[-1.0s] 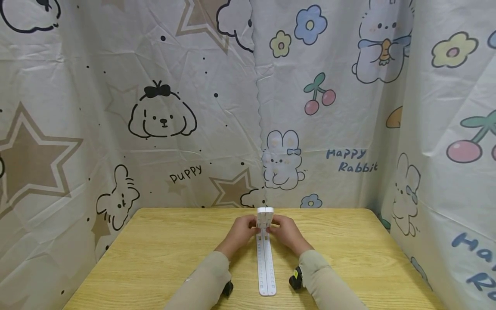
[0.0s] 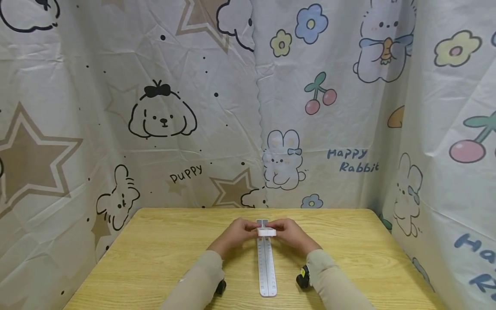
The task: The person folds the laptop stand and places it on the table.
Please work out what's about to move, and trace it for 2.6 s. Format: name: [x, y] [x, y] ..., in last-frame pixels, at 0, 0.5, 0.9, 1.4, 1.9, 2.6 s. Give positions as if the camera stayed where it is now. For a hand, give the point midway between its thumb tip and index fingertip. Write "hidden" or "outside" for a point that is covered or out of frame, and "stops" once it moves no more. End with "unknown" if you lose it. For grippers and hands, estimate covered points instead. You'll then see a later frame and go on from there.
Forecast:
left hand: [261, 227] [261, 233] [262, 236] [261, 239] stops
right hand: [267, 227] [266, 230] [266, 233] [266, 236] [266, 238] [266, 241]

